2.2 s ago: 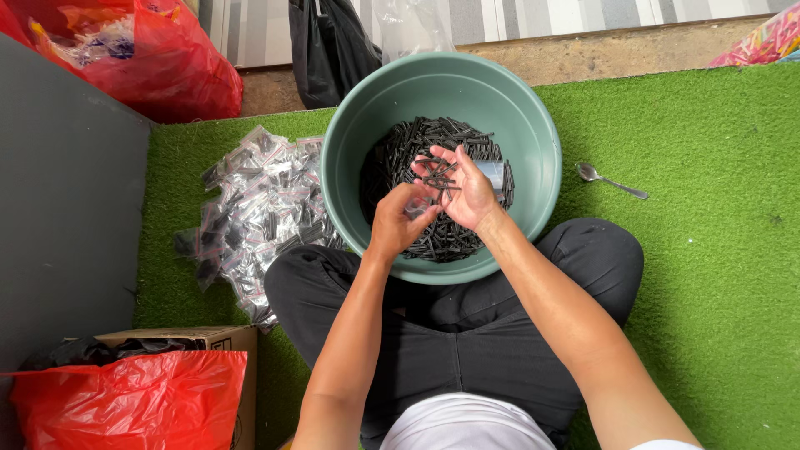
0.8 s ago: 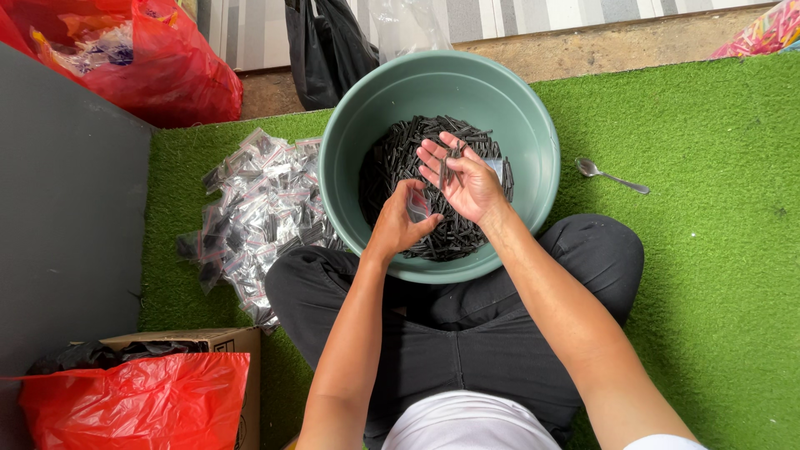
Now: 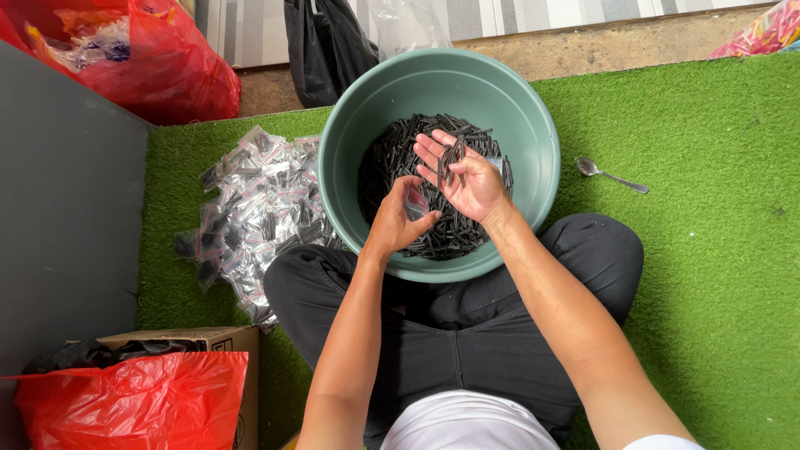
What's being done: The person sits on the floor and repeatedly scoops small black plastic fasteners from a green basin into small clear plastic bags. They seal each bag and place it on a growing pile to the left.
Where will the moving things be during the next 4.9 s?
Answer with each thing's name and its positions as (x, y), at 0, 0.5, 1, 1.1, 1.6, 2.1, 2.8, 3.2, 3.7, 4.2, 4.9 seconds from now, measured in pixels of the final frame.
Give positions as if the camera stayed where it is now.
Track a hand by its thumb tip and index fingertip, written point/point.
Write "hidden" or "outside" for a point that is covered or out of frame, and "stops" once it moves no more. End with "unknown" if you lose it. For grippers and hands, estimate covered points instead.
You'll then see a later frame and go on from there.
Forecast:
small clear zip bag: (415, 204) (413, 201) (424, 206) (424, 207) (433, 215) (427, 210) (410, 203) (419, 197) (414, 190) (414, 187) hidden
handful of black plastic fasteners: (449, 160) (455, 157) (436, 171) (435, 172) hidden hidden hidden hidden hidden hidden hidden
left hand: (440, 216)/(418, 181) (437, 213)/(415, 177) (443, 223)/(424, 189) (441, 223)/(424, 195) (450, 237)/(436, 207) (444, 230)/(435, 190) (436, 206)/(416, 183) (408, 183)/(412, 178) (405, 186)/(409, 185) (398, 184)/(400, 185) (252, 184)/(219, 171)
right hand: (453, 167)/(435, 131) (449, 152)/(440, 134) (428, 166)/(428, 159) (428, 166)/(429, 160) (444, 151)/(442, 155) (429, 164)/(425, 166) (415, 200)/(412, 193) (431, 180)/(429, 170) (422, 192)/(424, 187) (425, 183)/(431, 186) (479, 189)/(467, 173)

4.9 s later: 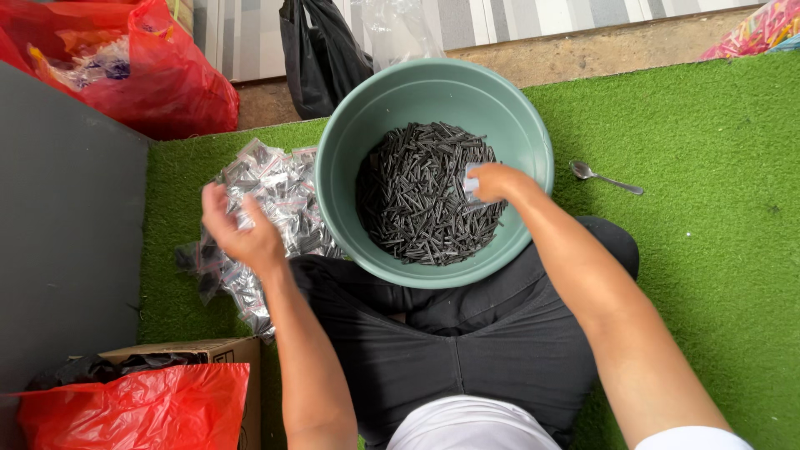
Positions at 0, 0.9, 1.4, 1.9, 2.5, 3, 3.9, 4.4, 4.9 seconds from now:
small clear zip bag: (472, 183) (419, 174) (412, 193) (415, 185) (408, 200) (365, 190) (332, 184) (332, 188) (348, 191)
left hand: (252, 192)/(219, 180) (413, 188)/(412, 192) (422, 193)/(418, 200) (417, 199)/(409, 182) (401, 193)/(399, 181) (388, 185)/(349, 160) (352, 172)/(318, 157) (343, 176)/(326, 162) (359, 175)/(350, 166)
right hand: (477, 194)/(465, 178) (433, 197)/(428, 170) (426, 194)/(431, 191) (429, 198)/(433, 196) (422, 206)/(425, 204) (422, 176)/(420, 163) (361, 195)/(373, 172) (402, 230)/(386, 215) (432, 268)/(405, 234)

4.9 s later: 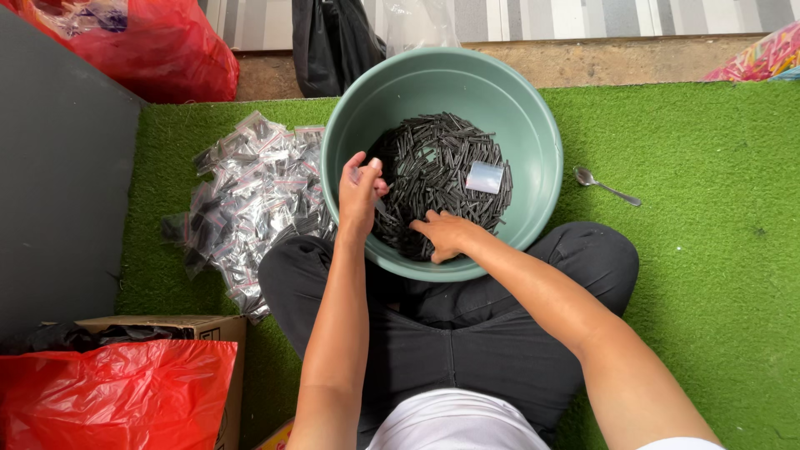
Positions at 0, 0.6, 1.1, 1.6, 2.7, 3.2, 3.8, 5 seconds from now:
small clear zip bag: (362, 176) (368, 178) (373, 179) (373, 180) (376, 181) (377, 181) (377, 182) (415, 196)
handful of black plastic fasteners: hidden (425, 208) (438, 180) (450, 179) (450, 167) (454, 168) (453, 176) (465, 161)
left hand: (376, 161)/(365, 152) (394, 168)/(360, 148) (398, 169)/(368, 148) (399, 170)/(367, 148) (401, 173)/(369, 150) (402, 174)/(370, 150) (403, 175)/(370, 150) (442, 203)/(408, 157)
right hand: (438, 261)/(412, 224) (420, 207)/(418, 210) (433, 184)/(427, 178) (448, 163)/(429, 159) (440, 170)/(432, 163) (448, 162)/(445, 164) (459, 152)/(438, 154) (496, 133)/(457, 142)

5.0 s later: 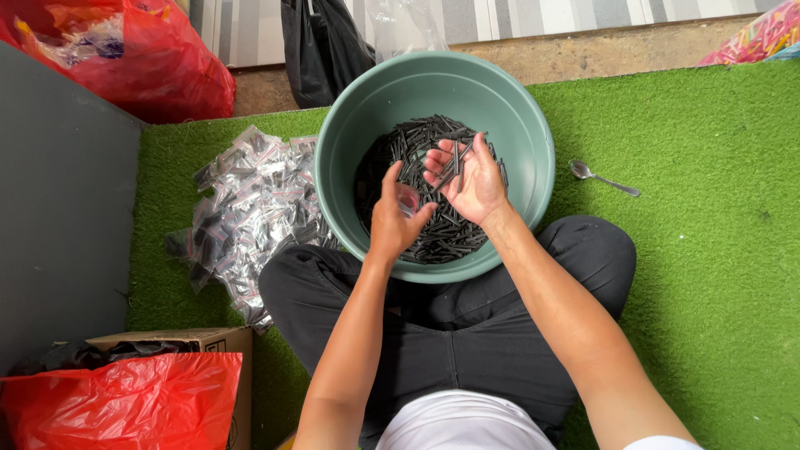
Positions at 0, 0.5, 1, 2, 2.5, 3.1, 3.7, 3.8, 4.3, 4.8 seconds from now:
small clear zip bag: (406, 201) (429, 209) (424, 208) (430, 184) (430, 186) (426, 191) (420, 195) (414, 190) hidden hidden
stack of empty clear bags: (486, 174) (486, 174) (486, 174) (486, 174) (486, 174) (486, 174) (486, 174) (486, 174) (484, 176) (481, 158)
handful of black plastic fasteners: (454, 164) (440, 180) hidden hidden hidden hidden hidden hidden hidden hidden
left hand: (434, 207)/(397, 162) (446, 222)/(416, 163) (447, 216)/(406, 161) (424, 195)/(427, 193) (426, 196)/(427, 188) (408, 185)/(410, 184) (405, 188)/(406, 189) (395, 185)/(397, 186) (272, 196)/(231, 182) (419, 197)/(413, 179)
right hand: (484, 134)/(445, 145) (443, 159)/(438, 163) (433, 168)/(427, 166) (441, 169)/(435, 169) (440, 172)/(438, 168) (434, 179)/(434, 180) (426, 185)/(431, 187) (430, 181)/(432, 182) (482, 191)/(472, 185) (495, 155)/(493, 142)

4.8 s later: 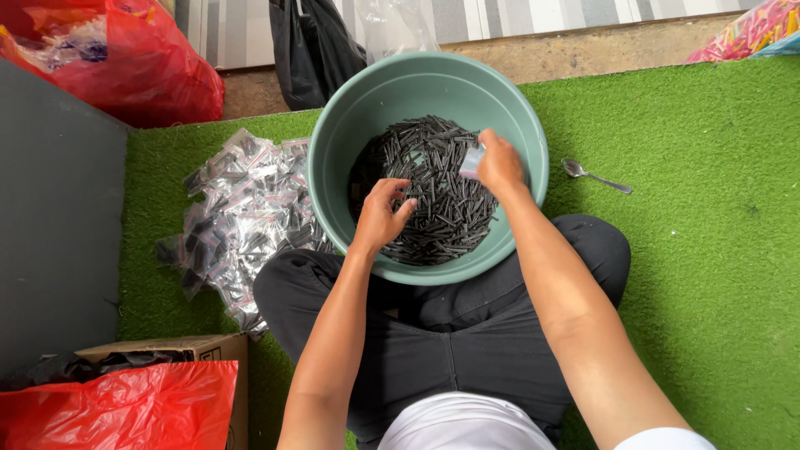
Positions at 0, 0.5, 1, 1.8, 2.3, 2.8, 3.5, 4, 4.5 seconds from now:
small clear zip bag: (472, 162) (425, 194) (408, 197) (407, 191) (402, 187) (402, 189) (397, 197) (402, 191) (361, 191)
left hand: (413, 202)/(407, 184) (411, 197)/(416, 197) (407, 192)/(404, 199) (410, 192)/(409, 194) (407, 191)/(407, 197) (408, 193)/(407, 198) (395, 195)/(394, 194) (398, 202)/(382, 165) (380, 177)/(344, 162)
right hand: (487, 159)/(485, 146) (425, 184)/(419, 179) (407, 212)/(413, 196) (418, 185)/(420, 185) (412, 192)/(413, 190) (415, 191)/(418, 189) (409, 212)/(404, 203) (413, 202)/(414, 199) (435, 240)/(428, 204)

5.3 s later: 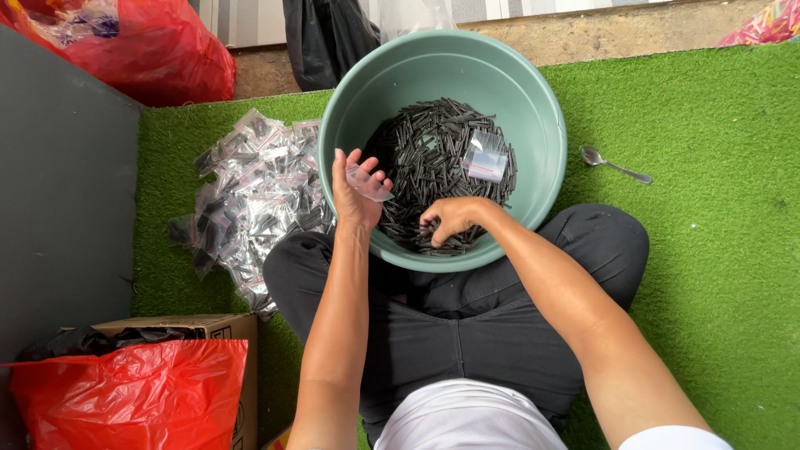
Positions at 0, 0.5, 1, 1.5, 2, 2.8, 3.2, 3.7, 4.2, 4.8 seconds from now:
handful of black plastic fasteners: (429, 229) (427, 194) (440, 180) (434, 162) (448, 154) (450, 139) (449, 140) (446, 163) (451, 165) (450, 146)
left hand: (336, 153)/(357, 150) (354, 153)/(353, 147) (373, 156)/(357, 147) (378, 158)/(359, 148) (383, 159)/(362, 147) (386, 161)/(365, 148) stops
right hand: (437, 247)/(423, 233) (426, 194)/(416, 194) (434, 172)/(433, 179) (443, 152)/(429, 148) (436, 161)/(436, 153) (463, 128)/(438, 118) (453, 141)/(435, 123) (440, 155)/(438, 159) (448, 165)/(452, 169) (454, 135)/(432, 126)

